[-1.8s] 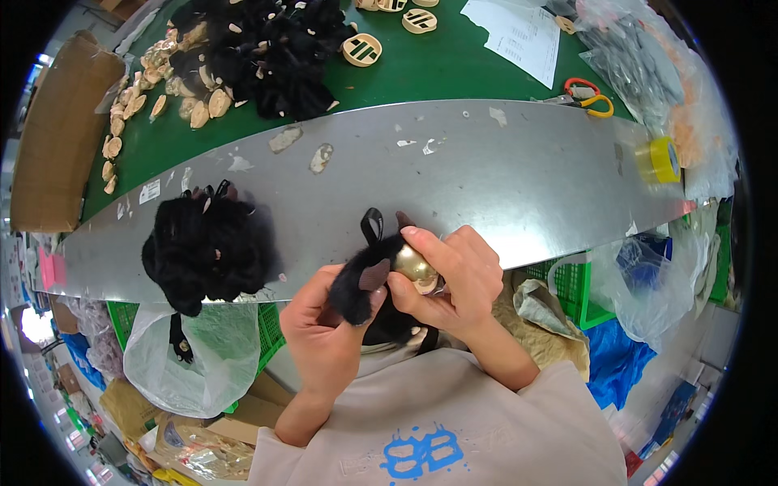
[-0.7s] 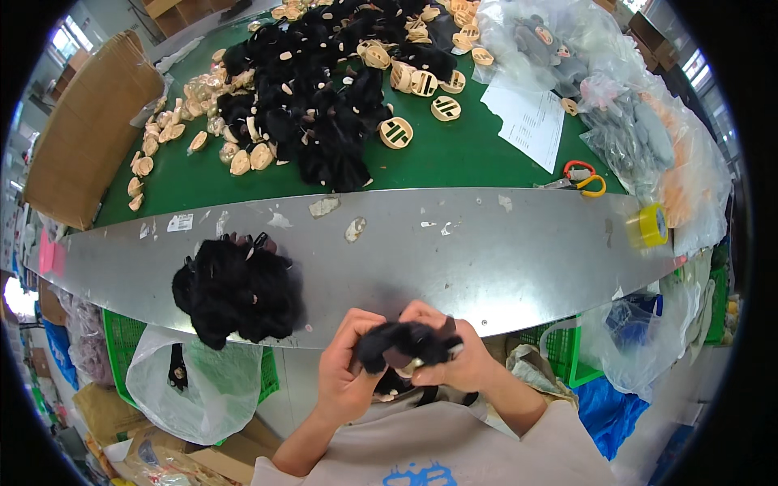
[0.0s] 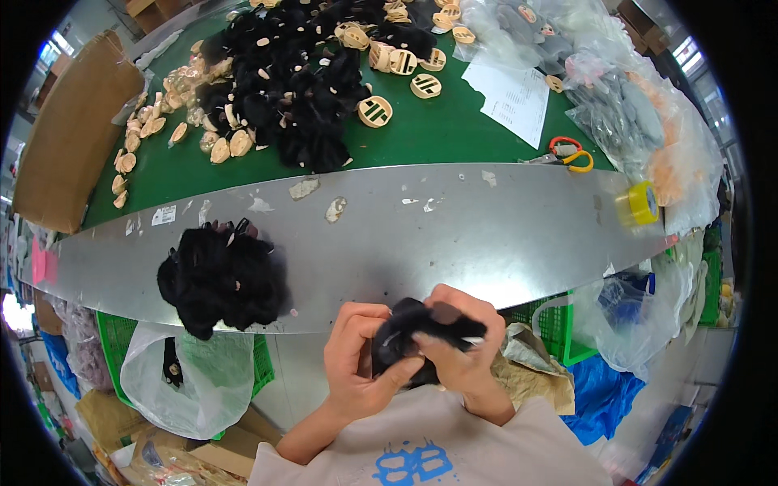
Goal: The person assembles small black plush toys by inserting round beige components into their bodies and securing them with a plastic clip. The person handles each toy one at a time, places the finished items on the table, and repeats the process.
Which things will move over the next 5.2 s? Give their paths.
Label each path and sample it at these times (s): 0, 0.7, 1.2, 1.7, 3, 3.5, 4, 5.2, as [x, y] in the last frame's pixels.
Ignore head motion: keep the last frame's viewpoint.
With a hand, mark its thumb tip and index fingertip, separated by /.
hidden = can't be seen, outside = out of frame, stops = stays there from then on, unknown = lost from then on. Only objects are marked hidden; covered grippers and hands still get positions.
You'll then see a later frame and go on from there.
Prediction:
black plush toy: [413, 337] [411, 271] [391, 294] [358, 301] [366, 352] [374, 331] [364, 347] [362, 349]
left hand: [420, 357]/[396, 334] [409, 275]/[394, 277] [393, 302]/[367, 309] [356, 292]/[338, 293] [375, 347]/[358, 331] [376, 362]/[350, 294] [379, 368]/[376, 346] [363, 342]/[360, 320]
right hand: [405, 329]/[427, 324] [411, 263]/[418, 258] [391, 295]/[402, 273] [359, 323]/[369, 299] [364, 376]/[334, 327] [377, 349]/[381, 307] [386, 348]/[370, 321] [380, 346]/[369, 311]

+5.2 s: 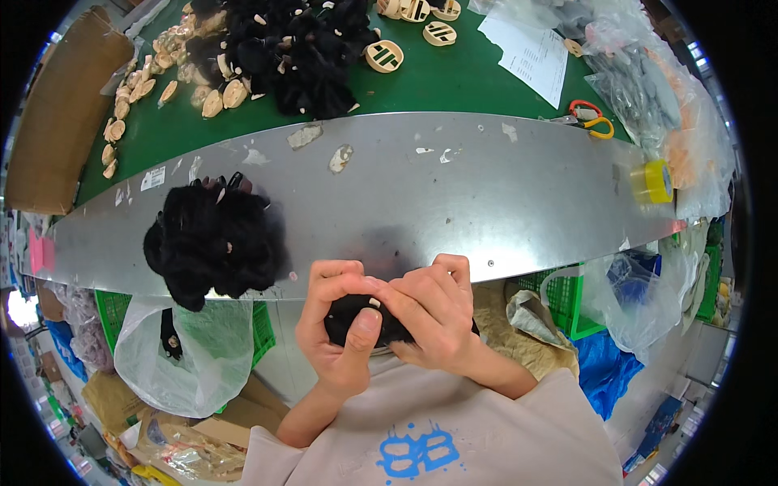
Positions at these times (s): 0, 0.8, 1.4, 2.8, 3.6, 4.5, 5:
black plush toy: [371, 321] [354, 265] [348, 260] [331, 322] [356, 256] [354, 242] [322, 225]
round beige slotted cap: [413, 9] [413, 9] [383, 49] [361, 345] [384, 273] hidden hidden
left hand: [372, 313]/[369, 287] [341, 279]/[328, 261] [333, 269]/[324, 249] [372, 300]/[315, 278] [358, 279]/[344, 286] [360, 267]/[344, 273] [338, 280]/[325, 256]
right hand: [389, 315]/[378, 276] [417, 179]/[410, 123] [395, 69]/[380, 27] [338, 271]/[349, 298] [349, 266]/[404, 270] [363, 216]/[373, 201] [350, 224]/[338, 181]

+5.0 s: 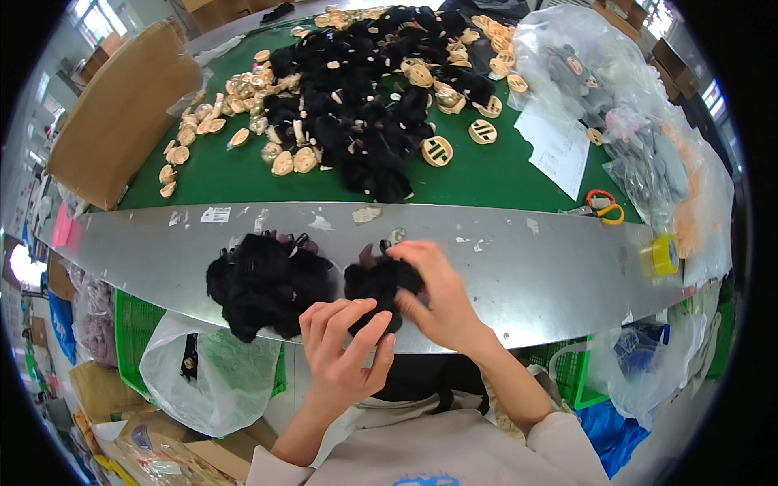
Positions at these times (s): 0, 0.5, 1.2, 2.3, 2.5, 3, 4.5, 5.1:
black plush toy: [379, 289] [353, 282] [363, 289] [358, 279] [367, 291] stops
black plush toy: hidden hidden hidden [418, 110] [420, 268] [442, 360] [411, 344] [419, 347]
gold and beige doll face shell: hidden hidden hidden [447, 149] [477, 293] hidden [491, 378] [478, 352]
left hand: [387, 334]/[382, 313] [365, 323]/[370, 292] [391, 320]/[384, 299] [390, 316]/[376, 285] [397, 319]/[367, 279] [434, 346]/[437, 330] [393, 326]/[391, 310] [428, 356]/[428, 329]
right hand: [400, 291]/[396, 256] [339, 186]/[341, 182] [295, 144]/[287, 136] [443, 100]/[431, 119] [450, 226]/[433, 269] [453, 339]/[460, 338] [474, 378]/[473, 354] [464, 349]/[460, 328]

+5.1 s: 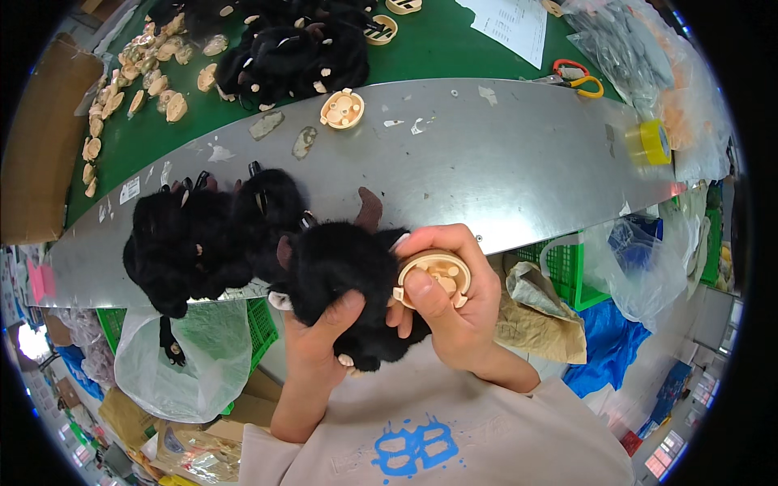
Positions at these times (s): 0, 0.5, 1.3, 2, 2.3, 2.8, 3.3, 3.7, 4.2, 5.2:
black plush toy: [346, 286] [337, 292] [342, 298] [340, 291] [362, 305] [367, 313] [345, 294] [355, 296] [345, 301] [372, 328]
gold and beige doll face shell: [433, 281] [430, 292] [433, 306] [388, 289] [404, 282] [401, 286] [397, 303] [405, 298] [394, 296] [411, 346]
left hand: [357, 298]/[360, 255] [372, 316]/[348, 249] [363, 317]/[340, 267] [342, 308]/[343, 278] [337, 304]/[352, 265] [361, 338]/[374, 290] [371, 300]/[348, 270] [354, 303]/[358, 270] [359, 297]/[342, 278] [369, 342]/[369, 315]
right hand: [410, 279]/[402, 248] [402, 288]/[398, 261] [404, 306]/[402, 271] [364, 298]/[359, 253] [371, 294]/[376, 255] [384, 299]/[371, 259] [387, 298]/[372, 258] [398, 287]/[390, 252] [375, 296]/[383, 247] [438, 363]/[379, 312]

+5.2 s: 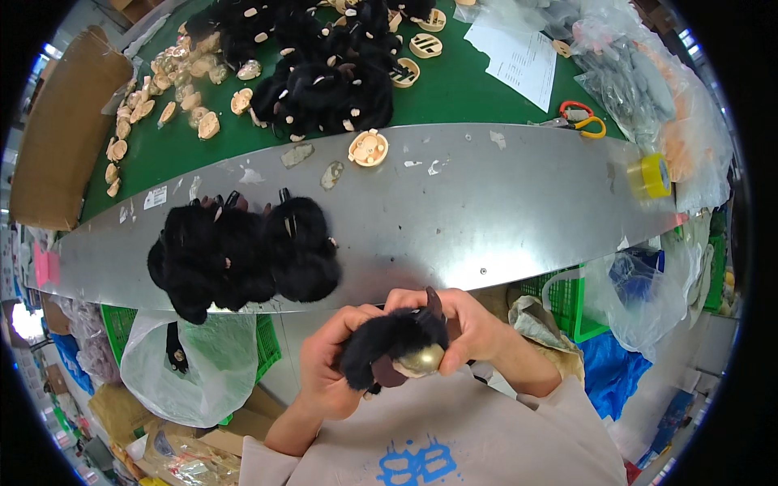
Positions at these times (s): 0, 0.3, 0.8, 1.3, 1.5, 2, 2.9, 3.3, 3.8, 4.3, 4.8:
black plush toy: [387, 343] [404, 344] [410, 385] [412, 378] [403, 357] [349, 334] [376, 348] [381, 302] [357, 300] [354, 313] [375, 333]
round beige slotted cap: [405, 72] [405, 72] [405, 72] [405, 72] [405, 72] [405, 72] [405, 72] [405, 72] [405, 72] [417, 73] [380, 318]
left hand: [382, 355]/[384, 331] [387, 351]/[383, 324] [384, 395]/[391, 369] [408, 388]/[386, 363] [399, 370]/[376, 350] [373, 338]/[343, 334] [370, 348]/[370, 333] [377, 328]/[347, 275] [354, 318]/[322, 269] [342, 322]/[324, 287] [364, 329]/[360, 303]
right hand: [444, 375]/[393, 329] [411, 388]/[416, 342] [416, 408]/[434, 391] [420, 392]/[429, 382] [413, 362]/[422, 354] [370, 376]/[373, 357] [386, 345]/[375, 315] [397, 321]/[395, 297] [421, 139]/[418, 121] [415, 89]/[417, 57] [408, 332]/[350, 278]

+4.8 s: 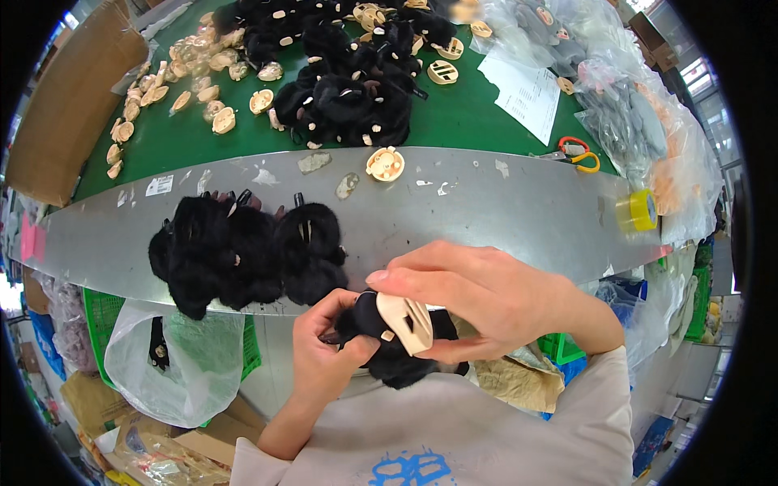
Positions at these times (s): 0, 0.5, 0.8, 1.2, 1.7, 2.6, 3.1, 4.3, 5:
black plush toy: [383, 340] [370, 325] [359, 338] [360, 335] [364, 287] [427, 334] [395, 311] [395, 293] [299, 282]
round beige slotted cap: [405, 321] [417, 320] [383, 313] [393, 326] [392, 298] [446, 310] [424, 302] hidden hidden
left hand: [373, 336]/[370, 310] [381, 340]/[360, 314] [382, 339]/[366, 312] [394, 330]/[353, 301] [361, 296]/[356, 297] [437, 347]/[421, 354] [382, 308]/[366, 326] [389, 309]/[372, 320] [269, 276]/[260, 286]
right hand: [423, 337]/[383, 281] [405, 324]/[394, 280] [376, 295]/[396, 291] [371, 262]/[390, 296] [369, 312]/[401, 279] [384, 250]/[376, 242] [411, 305]/[425, 277] [391, 258]/[409, 258] [390, 234]/[405, 205]

